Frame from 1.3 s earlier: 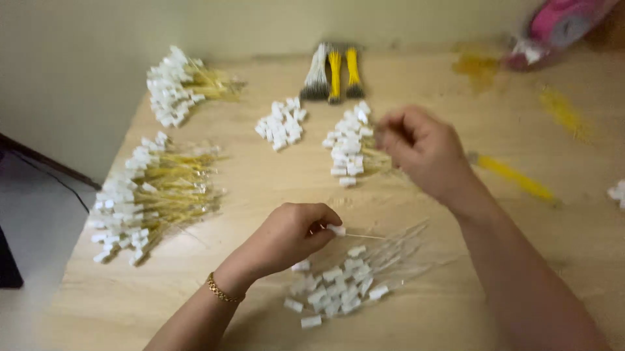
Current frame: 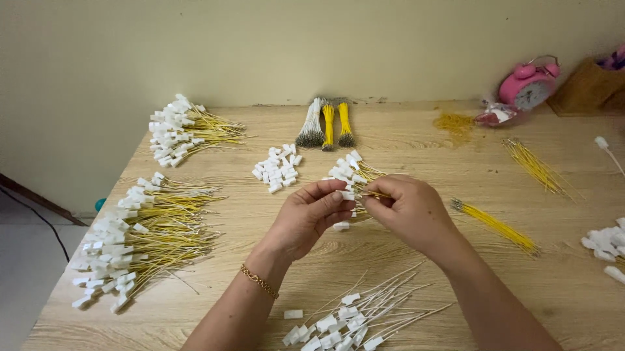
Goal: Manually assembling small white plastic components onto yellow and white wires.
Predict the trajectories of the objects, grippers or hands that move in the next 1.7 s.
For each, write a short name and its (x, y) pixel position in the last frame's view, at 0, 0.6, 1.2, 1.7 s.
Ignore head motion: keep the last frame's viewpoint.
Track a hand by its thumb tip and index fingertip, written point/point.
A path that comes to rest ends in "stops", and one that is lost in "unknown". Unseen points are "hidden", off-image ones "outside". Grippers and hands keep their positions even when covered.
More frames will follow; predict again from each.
left hand: (338, 196)/(341, 185) (336, 192)/(341, 184) (333, 189)/(337, 181) (336, 208)/(322, 172)

